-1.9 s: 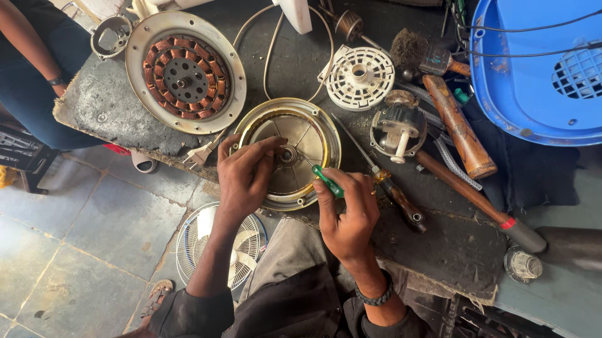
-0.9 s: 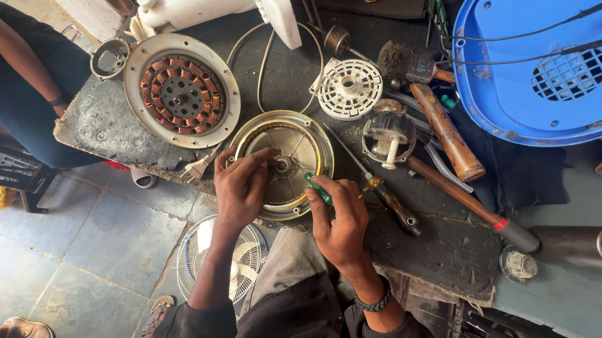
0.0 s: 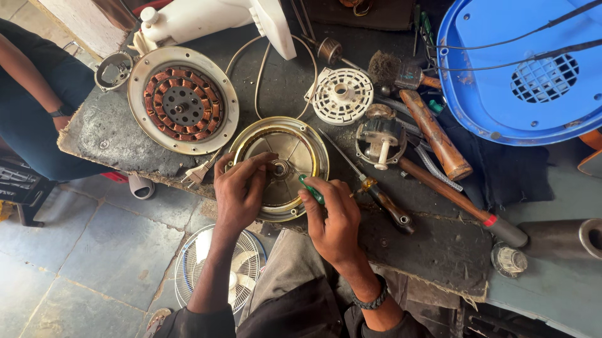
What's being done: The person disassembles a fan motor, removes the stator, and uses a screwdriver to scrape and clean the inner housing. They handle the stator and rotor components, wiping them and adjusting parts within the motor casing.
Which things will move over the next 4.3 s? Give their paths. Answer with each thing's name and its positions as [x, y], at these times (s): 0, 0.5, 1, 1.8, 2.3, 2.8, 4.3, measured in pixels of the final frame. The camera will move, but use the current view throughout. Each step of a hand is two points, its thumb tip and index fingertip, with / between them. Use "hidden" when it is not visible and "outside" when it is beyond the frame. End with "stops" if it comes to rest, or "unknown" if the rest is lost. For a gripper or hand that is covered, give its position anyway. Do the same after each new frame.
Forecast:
green-handled screwdriver: [309, 186] [308, 186] [310, 185] [306, 185] [307, 190] [304, 201] [302, 191]
right hand: [304, 193]/[307, 180] [303, 192]/[307, 179] [305, 193]/[309, 180] [306, 191]/[309, 180] [300, 193]/[308, 185] [298, 208]/[306, 193] [296, 198]/[304, 185]

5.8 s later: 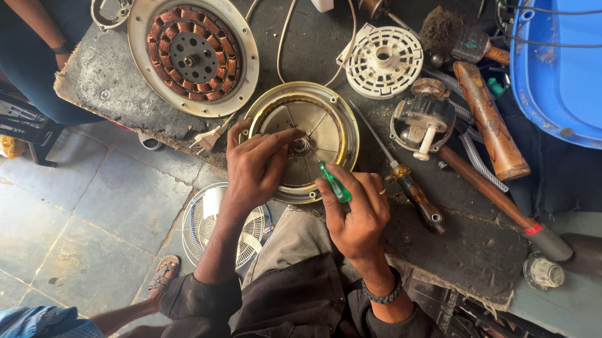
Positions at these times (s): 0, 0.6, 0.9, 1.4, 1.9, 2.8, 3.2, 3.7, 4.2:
left hand: [283, 147]/[299, 130] [282, 146]/[298, 132] [282, 146]/[298, 131] [282, 146]/[298, 133] [283, 150]/[299, 129] [283, 149]/[299, 126] [283, 148]/[300, 128] [283, 149]/[299, 130] [295, 150]/[298, 129]

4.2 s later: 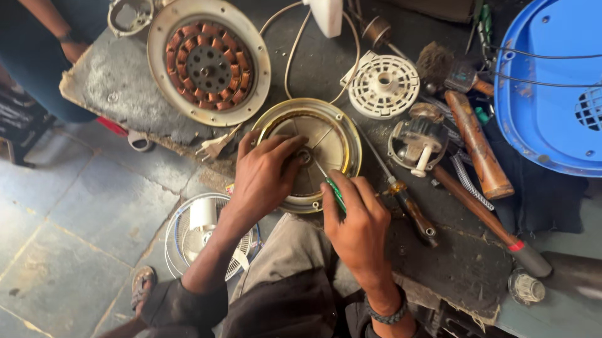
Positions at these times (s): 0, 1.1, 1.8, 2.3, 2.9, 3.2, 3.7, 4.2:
green-handled screwdriver: [331, 184] [331, 193] [331, 191] [334, 200] [320, 204] [315, 197] [318, 198] [318, 208]
left hand: [300, 159]/[304, 139] [304, 160]/[309, 148] stops
right hand: [325, 188]/[329, 175] [324, 193]/[325, 176] [322, 189]/[324, 175] [325, 190]/[327, 178] [316, 194]/[318, 181] [314, 194]/[315, 182] [315, 190]/[316, 179] [316, 196]/[317, 186]

